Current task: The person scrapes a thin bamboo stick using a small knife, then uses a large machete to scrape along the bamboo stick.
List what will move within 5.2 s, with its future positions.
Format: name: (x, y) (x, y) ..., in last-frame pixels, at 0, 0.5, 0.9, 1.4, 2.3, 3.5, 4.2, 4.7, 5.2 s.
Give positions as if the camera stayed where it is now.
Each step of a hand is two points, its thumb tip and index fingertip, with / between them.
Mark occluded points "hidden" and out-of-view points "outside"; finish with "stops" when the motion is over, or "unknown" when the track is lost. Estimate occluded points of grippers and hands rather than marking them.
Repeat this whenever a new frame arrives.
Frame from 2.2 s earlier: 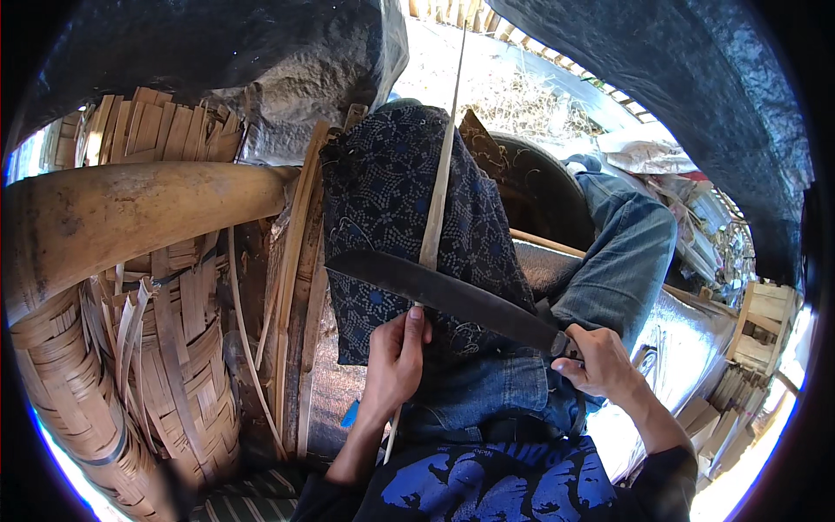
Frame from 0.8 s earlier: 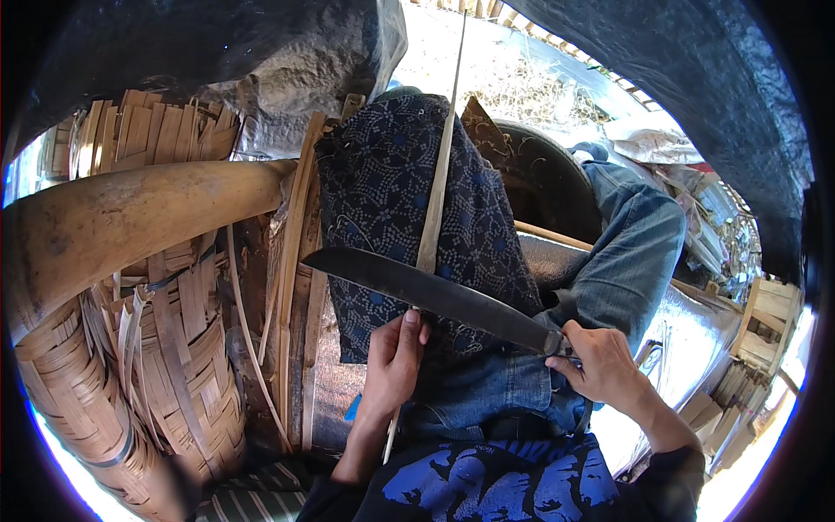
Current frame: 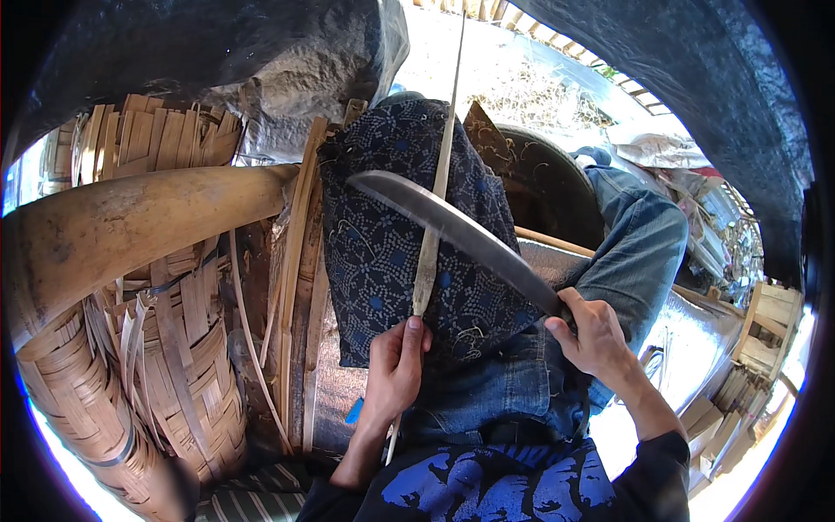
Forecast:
large steel machete: (470, 236) (443, 284) (425, 283) (425, 226) (429, 263) (396, 253) (393, 258) (402, 176) (397, 262)
thin bamboo stick: (431, 241) (433, 236) (433, 234) (430, 243) (444, 240) (419, 234) (419, 239) (427, 241) (413, 240)
left hand: (413, 317)/(424, 352) (415, 321)/(425, 354) (414, 328)/(424, 359) (413, 334)/(425, 366) (434, 332)/(429, 351) (400, 290)/(417, 305) (407, 290)/(418, 315) (413, 304)/(423, 325) (383, 298)/(407, 319)
right hand: (542, 327)/(562, 312) (530, 329)/(571, 324) (513, 329)/(559, 324) (524, 300)/(546, 304) (508, 319)/(556, 313) (491, 307)/(531, 316) (480, 315)/(530, 317) (468, 250)/(500, 257) (490, 321)/(535, 322)

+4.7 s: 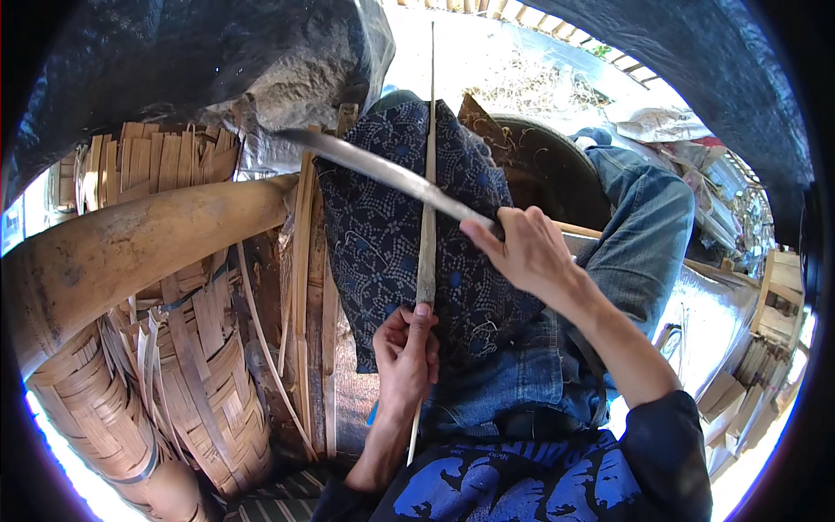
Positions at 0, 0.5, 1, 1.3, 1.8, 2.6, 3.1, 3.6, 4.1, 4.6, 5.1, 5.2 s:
large steel machete: (398, 176) (400, 262) (399, 264) (391, 265) (367, 251) (404, 163) (408, 260) (385, 246) (388, 235) (361, 222) (390, 232) (381, 222)
thin bamboo stick: (428, 238) (414, 238) (416, 241) (413, 241) (412, 233) (421, 234) (417, 232) (420, 229) (421, 224) stops
left hand: (419, 301)/(431, 322) (390, 298)/(414, 317) (397, 300)/(423, 313) (392, 307)/(419, 318) (393, 305)/(421, 319) (404, 316)/(430, 327) (406, 305)/(427, 321) (419, 311)/(431, 328) (411, 302)/(426, 321) (420, 301)/(431, 320) stops
right hand: (470, 243)/(503, 248) (497, 312)/(543, 310) (496, 312)/(540, 313) (485, 314)/(539, 309) (454, 291)/(517, 288) (468, 229)/(513, 247) (500, 308)/(543, 308) (473, 291)/(526, 292) (475, 282)/(525, 282) (449, 266)/(504, 268) (471, 282)/(521, 285) (464, 274)/(515, 276)

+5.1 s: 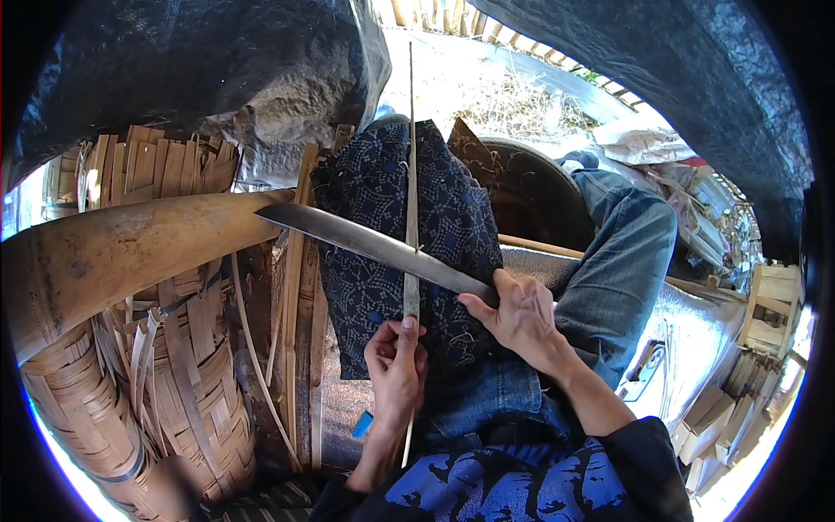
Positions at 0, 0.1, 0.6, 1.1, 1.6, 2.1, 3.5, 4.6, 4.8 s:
large steel machete: (382, 248) (374, 237) (405, 250) (405, 268) (413, 158) (402, 271) (379, 260) (378, 225) (373, 255)
thin bamboo stick: (412, 238) (416, 237) (428, 239) (423, 251) (435, 249) (439, 255) (405, 248) (407, 254) (406, 246)
left hand: (408, 316)/(419, 336) (411, 317)/(422, 336) (414, 317)/(422, 338) (418, 321)/(418, 339) (424, 328)/(425, 348) (430, 320)/(429, 342) (407, 312)/(399, 335) (398, 320)/(395, 344) (400, 317)/(398, 339)
right hand: (458, 298)/(506, 302) (451, 290)/(500, 293) (495, 302)/(526, 301) (485, 317)/(533, 313) (468, 216)/(506, 236) (489, 322)/(533, 322) (462, 308)/(513, 307) (458, 276)/(500, 288) (458, 306)/(506, 308)

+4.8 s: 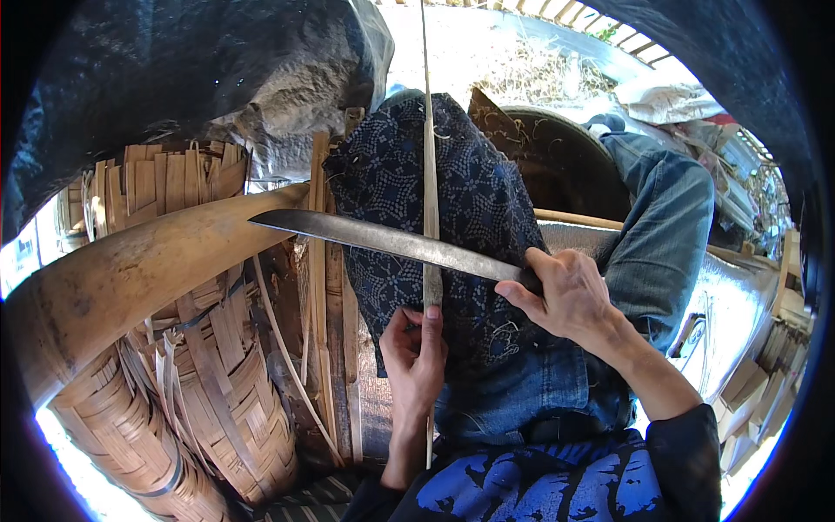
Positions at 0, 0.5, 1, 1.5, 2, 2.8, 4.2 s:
large steel machete: (398, 241) (395, 194) (396, 253) (387, 231) (362, 197) (382, 142) (406, 111)
thin bamboo stick: (432, 228) (438, 232) (419, 235) (425, 224) (420, 231) (426, 235) (418, 243)
left hand: (432, 306)/(432, 329) (442, 321)/(440, 345) (411, 314)/(435, 330) (419, 320)/(444, 333) (417, 312)/(437, 324) (424, 327)/(443, 343) (409, 354)/(433, 373)
right hand: (494, 289)/(545, 287) (477, 244)/(534, 249) (502, 292)/(548, 292) (477, 279)/(537, 271) (444, 224)/(508, 230) (456, 183)/(506, 201) (463, 146)/(503, 169)

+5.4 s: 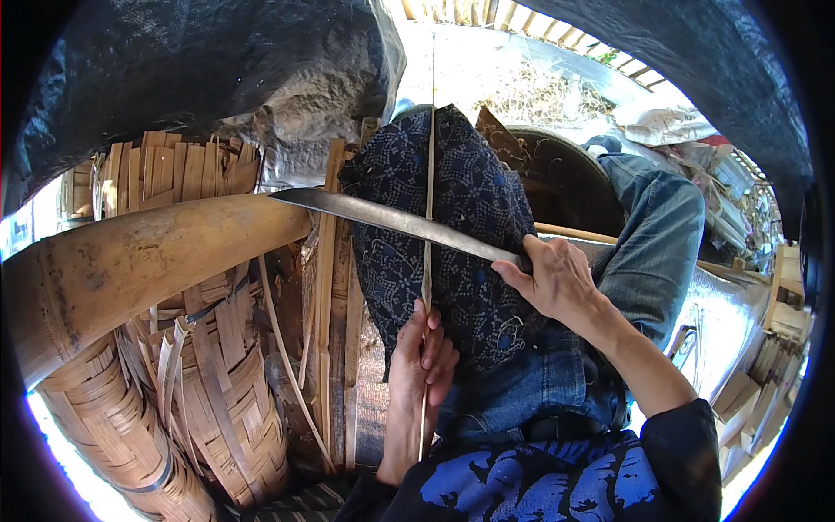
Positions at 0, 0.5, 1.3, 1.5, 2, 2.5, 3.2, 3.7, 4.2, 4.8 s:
large steel machete: (407, 223) (424, 131) (441, 229) (438, 232) (418, 225) (390, 218) (393, 216) (411, 228) (412, 200) (392, 203)
thin bamboo stick: (428, 245) (427, 233) (436, 242) (437, 244) (438, 240) (437, 213) (441, 219) (437, 219) (435, 236) (444, 235)
left hand: (417, 305)/(440, 322) (421, 299)/(439, 326) (447, 295)/(436, 316) (447, 297)/(438, 322) (451, 300)/(444, 321) (441, 290)/(433, 322) (455, 299)/(446, 321) (446, 301)/(442, 327) (439, 304)/(434, 338) (452, 311)/(444, 342)
right hand: (493, 267)/(540, 266) (496, 184)/(529, 213) (525, 277)/(570, 273) (530, 277)/(575, 277) (499, 265)/(548, 263) (474, 251)/(526, 249) (479, 254)/(527, 253) (489, 264)/(537, 268) (500, 245)/(538, 258) (470, 238)/(526, 246)

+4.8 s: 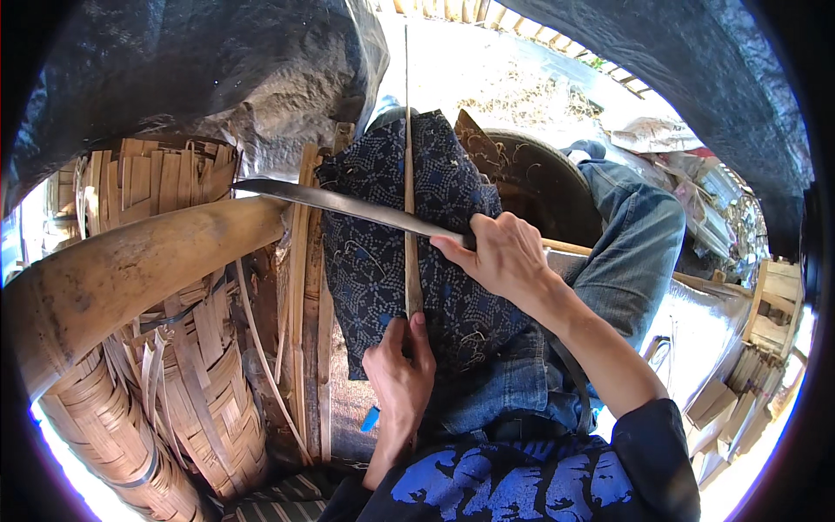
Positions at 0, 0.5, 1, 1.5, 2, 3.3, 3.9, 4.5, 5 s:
large steel machete: (360, 209) (362, 206) (390, 226) (382, 211) (381, 194) (391, 226) (372, 220) (386, 213) (417, 118)
thin bamboo stick: (411, 241) (407, 241) (406, 246) (411, 240) (403, 243) (408, 249) (409, 252) (410, 251) (421, 264)
left hand: (416, 316)/(410, 345) (416, 315)/(412, 346) (404, 323)/(405, 352) (413, 331)/(411, 364) (404, 325)/(413, 355) (413, 338)/(406, 364) (420, 339)/(413, 365) (411, 327)/(403, 356) (424, 344)/(415, 373)
right hand: (436, 246)/(493, 253) (436, 238)/(490, 243) (470, 271)/(513, 274) (456, 247)/(507, 254) (467, 249)/(509, 258) (473, 270)/(526, 274) (449, 252)/(504, 252) (459, 249)/(510, 253) (462, 172)/(493, 199)

